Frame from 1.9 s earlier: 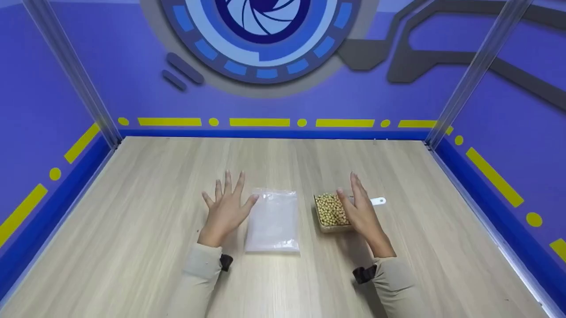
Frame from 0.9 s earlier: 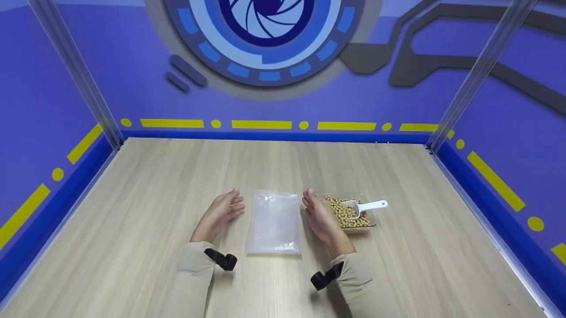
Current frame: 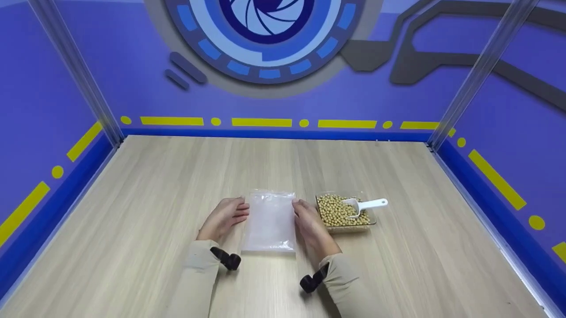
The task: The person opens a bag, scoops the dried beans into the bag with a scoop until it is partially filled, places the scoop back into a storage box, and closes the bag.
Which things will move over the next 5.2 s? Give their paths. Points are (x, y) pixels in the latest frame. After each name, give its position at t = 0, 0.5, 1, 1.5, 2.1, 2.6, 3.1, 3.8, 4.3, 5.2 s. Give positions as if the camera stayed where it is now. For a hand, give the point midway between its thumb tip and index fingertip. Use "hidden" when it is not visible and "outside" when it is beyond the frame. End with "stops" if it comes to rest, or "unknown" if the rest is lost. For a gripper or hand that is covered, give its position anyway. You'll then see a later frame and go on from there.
left hand: (248, 204) (251, 205) (254, 206) (254, 202) (260, 191) (264, 190) (273, 194) (275, 196) (279, 195) (291, 208)
right hand: (300, 205) (296, 209) (290, 215) (288, 216) (291, 214) (304, 200) (305, 204) (301, 214) (298, 213) (294, 215)

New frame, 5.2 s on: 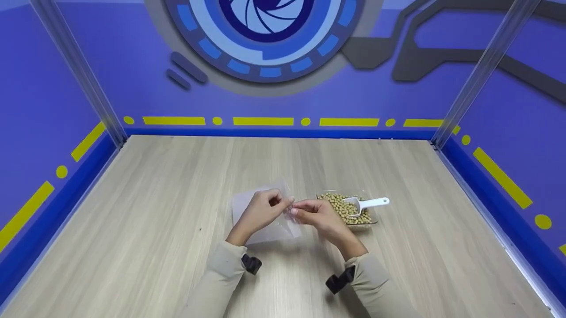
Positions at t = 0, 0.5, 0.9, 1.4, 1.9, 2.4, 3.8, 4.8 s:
clear plastic zip bag: (266, 218) (267, 218) (269, 218) (269, 221) (267, 212) (270, 212) (275, 210) (279, 214)
left hand: (291, 208) (291, 210) (292, 211) (294, 212) (295, 209) (293, 211) (291, 214) (283, 220)
right hand: (294, 214) (296, 214) (299, 212) (297, 215) (295, 210) (296, 211) (300, 211) (310, 206)

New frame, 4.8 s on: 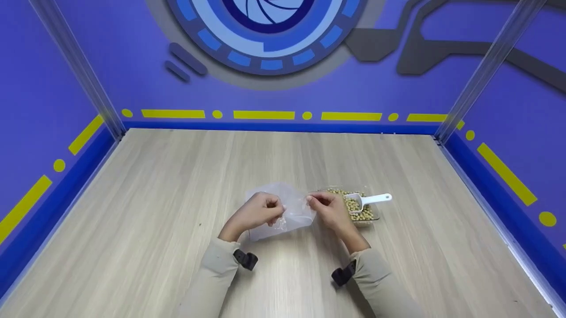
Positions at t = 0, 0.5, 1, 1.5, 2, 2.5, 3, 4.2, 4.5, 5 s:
clear plastic zip bag: (280, 210) (281, 209) (281, 204) (280, 205) (280, 211) (280, 214) (280, 216) (278, 223) stops
left hand: (284, 216) (279, 222) (277, 217) (281, 205) (285, 196) (292, 204) (293, 207) (288, 210) stops
right hand: (311, 202) (315, 199) (315, 199) (311, 202) (307, 204) (305, 204) (308, 202) (345, 189) (360, 195) (366, 207)

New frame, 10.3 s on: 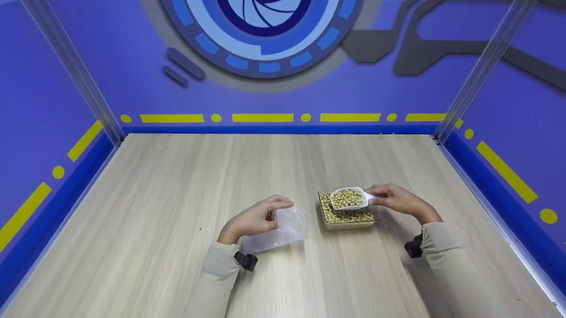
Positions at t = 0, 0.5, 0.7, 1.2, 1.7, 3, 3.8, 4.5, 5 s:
white plastic scoop: (356, 198) (348, 196) (343, 197) (330, 202) (319, 207) stops
right hand: (366, 202) (360, 199) (355, 200) (342, 205) (334, 208) stops

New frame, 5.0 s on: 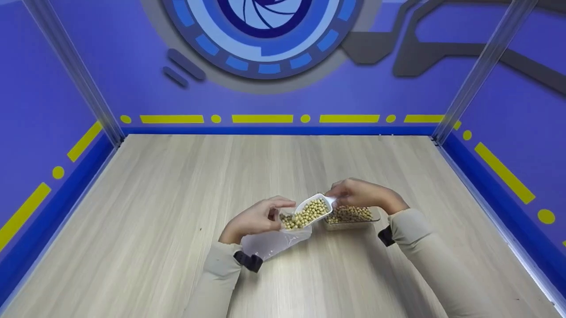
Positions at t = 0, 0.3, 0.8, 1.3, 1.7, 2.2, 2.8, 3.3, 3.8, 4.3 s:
white plastic scoop: (318, 208) (318, 207) (318, 205) (318, 205) (317, 204) (318, 204) (318, 203) (323, 200) (340, 199) (355, 197)
right hand: (332, 208) (331, 208) (331, 206) (331, 206) (330, 205) (330, 204) (331, 204) (338, 200) (353, 197) (369, 196)

